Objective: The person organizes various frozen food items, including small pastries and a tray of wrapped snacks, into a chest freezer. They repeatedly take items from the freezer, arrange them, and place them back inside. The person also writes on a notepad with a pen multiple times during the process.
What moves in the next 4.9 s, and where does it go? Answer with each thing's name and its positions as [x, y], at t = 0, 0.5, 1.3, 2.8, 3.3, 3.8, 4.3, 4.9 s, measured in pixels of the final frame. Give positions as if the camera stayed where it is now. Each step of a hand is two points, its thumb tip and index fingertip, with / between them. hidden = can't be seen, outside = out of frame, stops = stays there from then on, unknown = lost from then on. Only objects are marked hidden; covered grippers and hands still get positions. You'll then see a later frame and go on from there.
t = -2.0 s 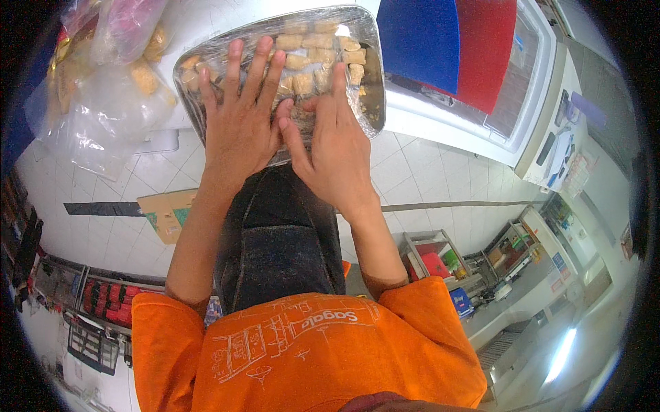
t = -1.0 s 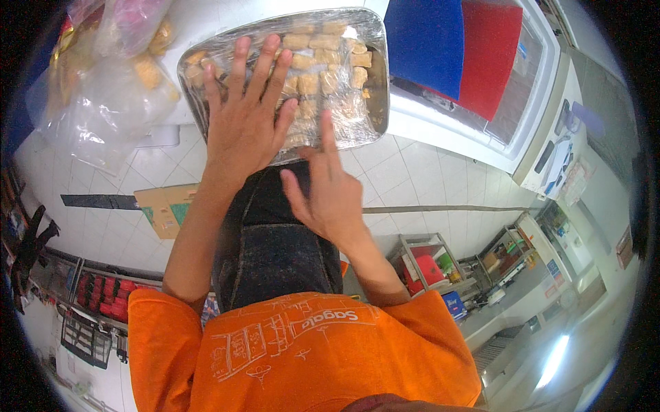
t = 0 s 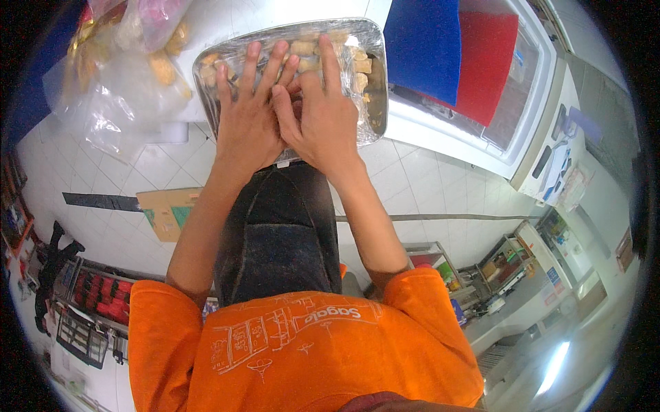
metal tray of plastic-wrapped snacks: [294, 89] [294, 89] [294, 89] [294, 89] [294, 89] [280, 87] [300, 49] [341, 41]
left hand: [296, 103]/[295, 56] [286, 111]/[285, 64] [285, 101]/[273, 59] unknown
right hand: [281, 93]/[300, 88] [281, 137]/[289, 112] [286, 135]/[296, 107] [306, 126]/[317, 104] [307, 113]/[312, 97] [383, 58]/[386, 55] [377, 35]/[368, 25] [408, 22]/[382, 22]

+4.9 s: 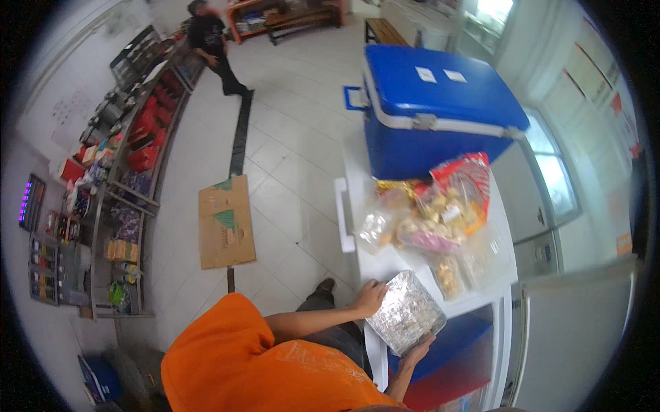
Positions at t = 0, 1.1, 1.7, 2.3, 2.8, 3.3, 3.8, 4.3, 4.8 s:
metal tray of plastic-wrapped snacks: [405, 313] [392, 294] stops
left hand: [384, 288]/[383, 286] [381, 313]/[394, 289] [382, 313]/[393, 284] [385, 303]/[402, 278] [387, 305]/[403, 277] [392, 307]/[401, 277] [388, 302]/[402, 277] [381, 302]/[403, 279] [378, 303]/[402, 280]
right hand: [434, 334]/[426, 326] [379, 317]/[394, 304] [378, 303]/[401, 283] [385, 303]/[398, 292] [386, 294]/[399, 292] [384, 316]/[400, 314] [383, 332]/[399, 319] [382, 332]/[399, 317] [376, 334]/[390, 324]

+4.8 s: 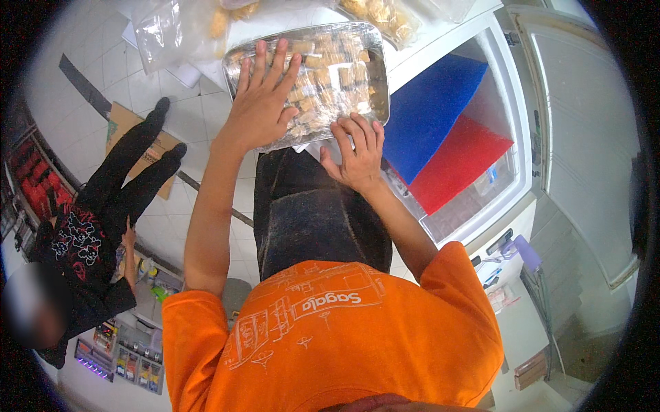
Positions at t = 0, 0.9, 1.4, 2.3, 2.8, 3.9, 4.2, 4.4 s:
left hand: [294, 106]/[300, 54] [291, 103]/[297, 55] [289, 103]/[284, 59] [283, 97]/[270, 57] [249, 92]/[246, 67] [244, 101]/[240, 88] stops
right hand: [325, 149]/[333, 125] [310, 149]/[308, 132] [304, 147]/[305, 127] [279, 125]/[309, 111] [276, 122]/[308, 110] [286, 105]/[283, 104] [288, 110]/[270, 108] [288, 120]/[272, 118]

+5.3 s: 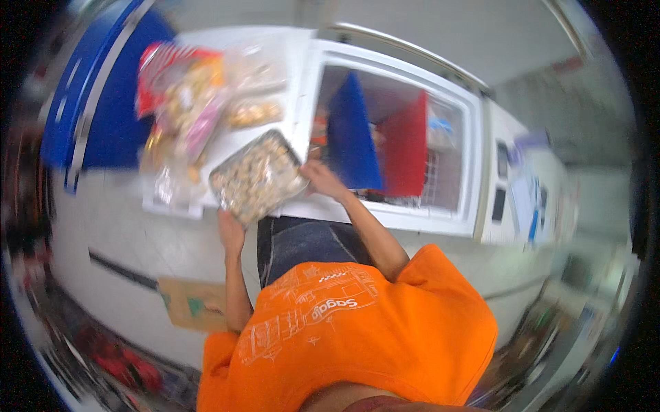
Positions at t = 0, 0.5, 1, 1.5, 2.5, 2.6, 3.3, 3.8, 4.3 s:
metal tray of plastic-wrapped snacks: [259, 177] [327, 194] [441, 183] [413, 170] [440, 179] [440, 179] [440, 179] hidden hidden
clear pen with green end: hidden hidden [534, 189] [534, 189] [534, 189] [534, 189] [531, 189] [553, 194] [543, 203]
left hand: [229, 212]/[230, 208] [260, 186]/[263, 174] [291, 204]/[291, 199] [313, 274]/[312, 273] [435, 263]/[426, 259] [461, 256]/[452, 250] [514, 219]/[516, 208] [524, 200]/[525, 194] [522, 201]/[524, 197]
right hand: [301, 167]/[298, 173] [359, 220]/[351, 216] [435, 202]/[432, 200] [395, 190]/[399, 185] [491, 260]/[483, 268] [515, 244]/[509, 250] [522, 193]/[522, 196] [547, 193]/[546, 192] [535, 194]/[537, 192]

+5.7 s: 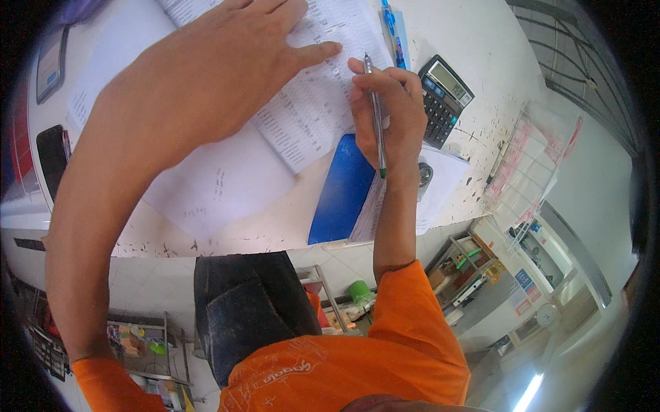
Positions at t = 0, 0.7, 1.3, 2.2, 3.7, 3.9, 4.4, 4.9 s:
clear pen with green end: [375, 115] [399, 109] [400, 104] [413, 106] [300, 71] [300, 71] hidden hidden
left hand: [277, 70]/[328, 43] [232, 92]/[338, 39] [243, 82]/[334, 36] [261, 70]/[334, 36] [135, 276]/[140, 274] [102, 266]/[107, 263] [50, 268]/[54, 266] unknown
right hand: [356, 96]/[359, 79] [346, 69]/[369, 78] [348, 64]/[373, 78] [360, 64]/[384, 81] [82, 252]/[86, 237] [56, 232]/[60, 218] unknown

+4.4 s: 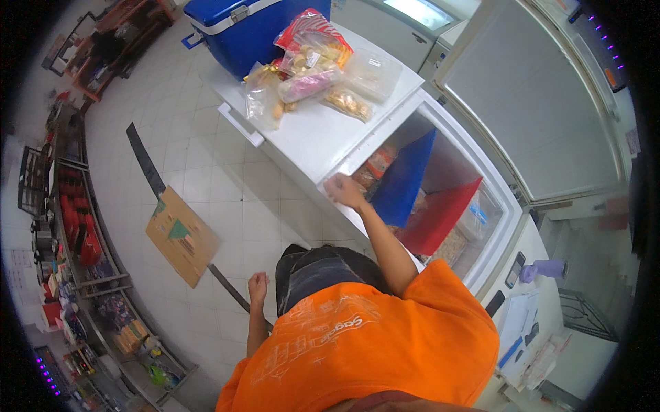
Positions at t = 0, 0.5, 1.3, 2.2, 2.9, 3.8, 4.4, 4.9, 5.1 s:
clear and pink bag of pale frozen dumplings: [309, 83] [309, 84] [315, 99] [326, 133] [314, 113] [301, 95] [313, 107] [315, 112] [317, 116]
left hand: [264, 272]/[267, 275] [262, 125]/[248, 117] [269, 122]/[256, 105] [327, 149]/[327, 145] [333, 106]/[339, 105] [313, 92]/[324, 99] [324, 107]/[332, 112] [327, 114]/[329, 123] [330, 116]/[328, 126]
right hand: [327, 184]/[330, 186] [315, 84]/[346, 102] [313, 122]/[326, 116] [349, 132]/[351, 130] [331, 115]/[349, 108] [318, 116]/[334, 102] [343, 111]/[346, 107] [328, 127]/[347, 112] [331, 130]/[349, 115]

